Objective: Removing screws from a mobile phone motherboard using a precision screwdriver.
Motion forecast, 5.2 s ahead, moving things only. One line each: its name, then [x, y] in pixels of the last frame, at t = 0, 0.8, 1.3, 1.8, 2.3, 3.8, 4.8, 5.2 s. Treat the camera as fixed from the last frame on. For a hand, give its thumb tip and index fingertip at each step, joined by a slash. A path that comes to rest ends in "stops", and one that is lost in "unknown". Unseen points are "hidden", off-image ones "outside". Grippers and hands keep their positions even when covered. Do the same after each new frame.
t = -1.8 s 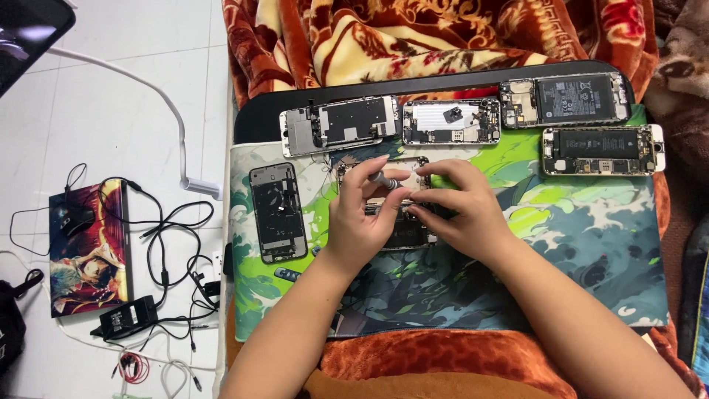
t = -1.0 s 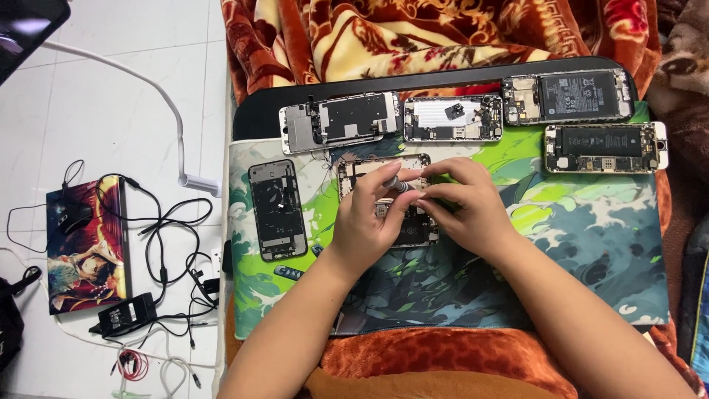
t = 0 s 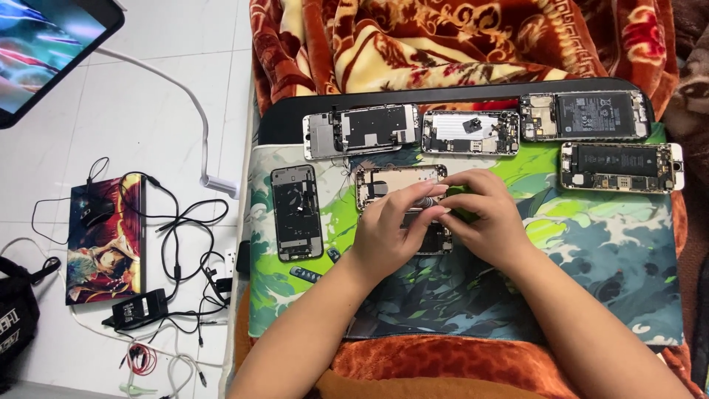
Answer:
gray precision screwdriver: [428, 202] [429, 206] [430, 207] [416, 190] [429, 187] hidden hidden hidden
left hand: [444, 207]/[434, 179] [445, 209]/[442, 182] [446, 209]/[447, 181] [438, 200]/[418, 167] [443, 198]/[425, 164] [472, 222]/[476, 214] [466, 218]/[470, 211] [466, 218]/[468, 209]
right hand: [435, 207]/[439, 208] [437, 207]/[439, 207] [438, 208]/[440, 208] [441, 264]/[448, 195] [440, 251]/[448, 194] stops

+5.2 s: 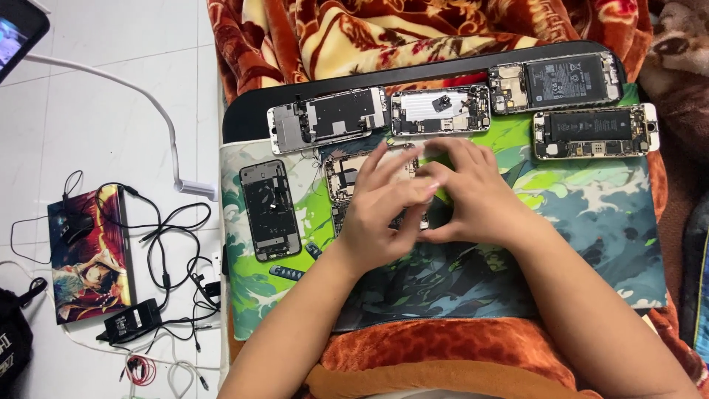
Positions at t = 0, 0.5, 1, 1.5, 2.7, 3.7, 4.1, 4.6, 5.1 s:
gray precision screwdriver: hidden [414, 214] [386, 174] [369, 167] [375, 174] [379, 180] [380, 179] stops
left hand: [438, 202]/[439, 193] [448, 201]/[439, 195] [381, 170]/[381, 155] [366, 158]/[367, 142] [358, 161]/[351, 145] [368, 171]/[361, 155] stops
right hand: [424, 236]/[425, 178] [423, 236]/[425, 177] [418, 240]/[423, 180] [417, 241]/[422, 181] [407, 200]/[405, 197] [410, 197]/[408, 196] [413, 197]/[411, 196] stops

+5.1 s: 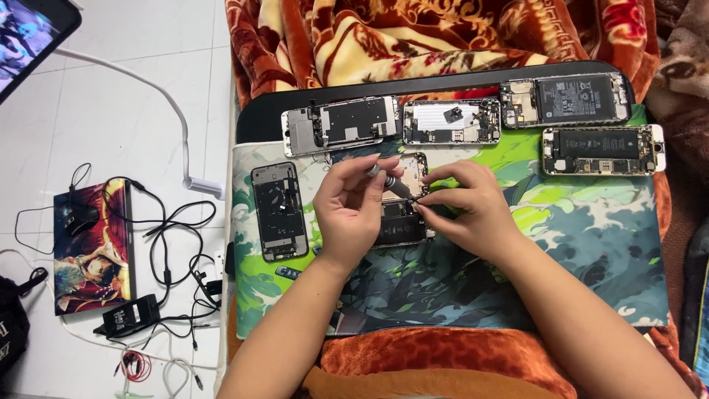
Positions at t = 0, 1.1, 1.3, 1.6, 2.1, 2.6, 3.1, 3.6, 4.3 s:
gray precision screwdriver: [394, 184] [396, 188] [408, 195] [421, 201] [422, 203] hidden hidden hidden [390, 179]
left hand: [383, 175]/[377, 159] [388, 178]/[384, 165] [410, 191]/[408, 179] [424, 199]/[427, 186] [423, 199]/[430, 188] [444, 220]/[445, 217] [444, 221]/[452, 220] [449, 228]/[450, 223] [386, 177]/[390, 159]
right hand: [420, 203]/[422, 205] [425, 242]/[424, 186] [429, 253]/[429, 184] [430, 248]/[431, 185] [429, 247]/[432, 185] [429, 246]/[431, 190] [433, 244]/[432, 187] [431, 245]/[433, 190] [426, 249]/[431, 191]

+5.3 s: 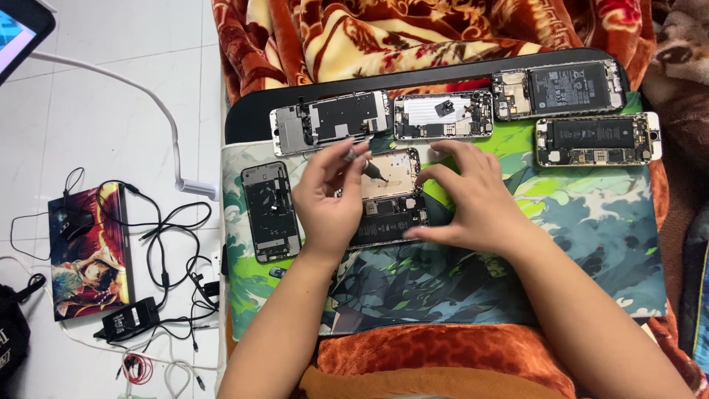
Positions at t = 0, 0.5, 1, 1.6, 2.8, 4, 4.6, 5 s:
gray precision screwdriver: [369, 168] [357, 165] [358, 165] [376, 175] [373, 171] [376, 174] [378, 176] [391, 184]
left hand: [359, 160]/[353, 140] [339, 151]/[326, 134] [345, 156]/[331, 140] [371, 165]/[362, 148] [363, 162]/[351, 146] [367, 164]/[354, 148] [370, 168]/[359, 153] [388, 176]/[380, 160]
right hand: [409, 232]/[418, 183] [390, 186]/[392, 187] [413, 177]/[416, 177] [428, 173]/[430, 174] [400, 191]/[402, 188] [399, 189]/[402, 187] [397, 197]/[401, 184] [416, 243]/[429, 182]

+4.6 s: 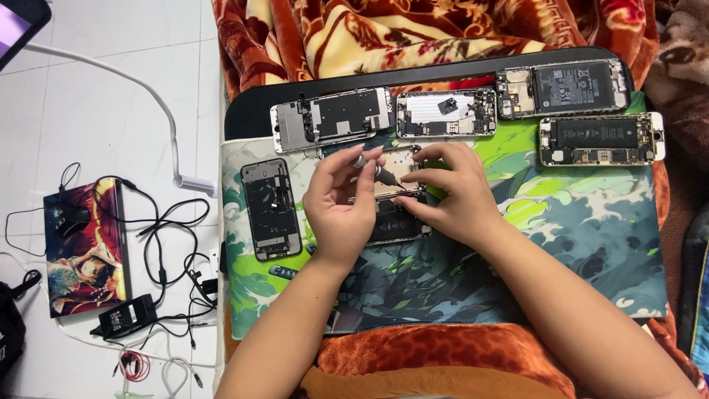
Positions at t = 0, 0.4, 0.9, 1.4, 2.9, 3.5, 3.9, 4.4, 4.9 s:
gray precision screwdriver: [381, 173] [394, 181] [417, 194] [425, 205] hidden hidden [385, 174] [383, 170] [395, 180]
left hand: [373, 165]/[361, 149] [391, 173]/[383, 157] [421, 189]/[422, 174] [421, 200]/[429, 190] [441, 226]/[447, 227] [442, 223]/[446, 220] [378, 169]/[376, 148] [377, 164]/[370, 146] [388, 174]/[377, 155]
right hand: [399, 194]/[403, 182] [417, 241]/[432, 180] [422, 241]/[430, 180] [425, 243]/[428, 184] [433, 237]/[430, 183] [431, 236]/[434, 182] [421, 240]/[425, 183] [416, 221]/[422, 181] [418, 192]/[420, 192]

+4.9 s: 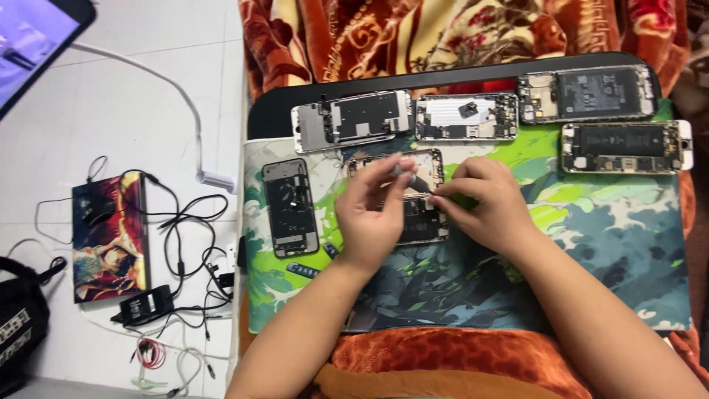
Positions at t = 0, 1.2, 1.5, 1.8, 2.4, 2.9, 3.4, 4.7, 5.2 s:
gray precision screwdriver: [414, 181] [410, 187] [431, 204] [440, 209] [443, 210] [442, 212] [442, 213] hidden hidden
left hand: [407, 174]/[398, 155] [411, 182]/[405, 166] [433, 205]/[441, 191] [436, 208]/[446, 195] [440, 208]/[450, 196] [442, 210]/[452, 198] [441, 211]/[455, 199] [457, 229]/[460, 230] [457, 232]/[472, 240]
right hand: [436, 194]/[437, 194] [432, 235]/[437, 186] [441, 248]/[444, 186] [437, 240]/[437, 187] [438, 241]/[433, 186] [440, 241]/[432, 186] [442, 240]/[431, 185] [441, 238]/[437, 187] [437, 233]/[443, 189]

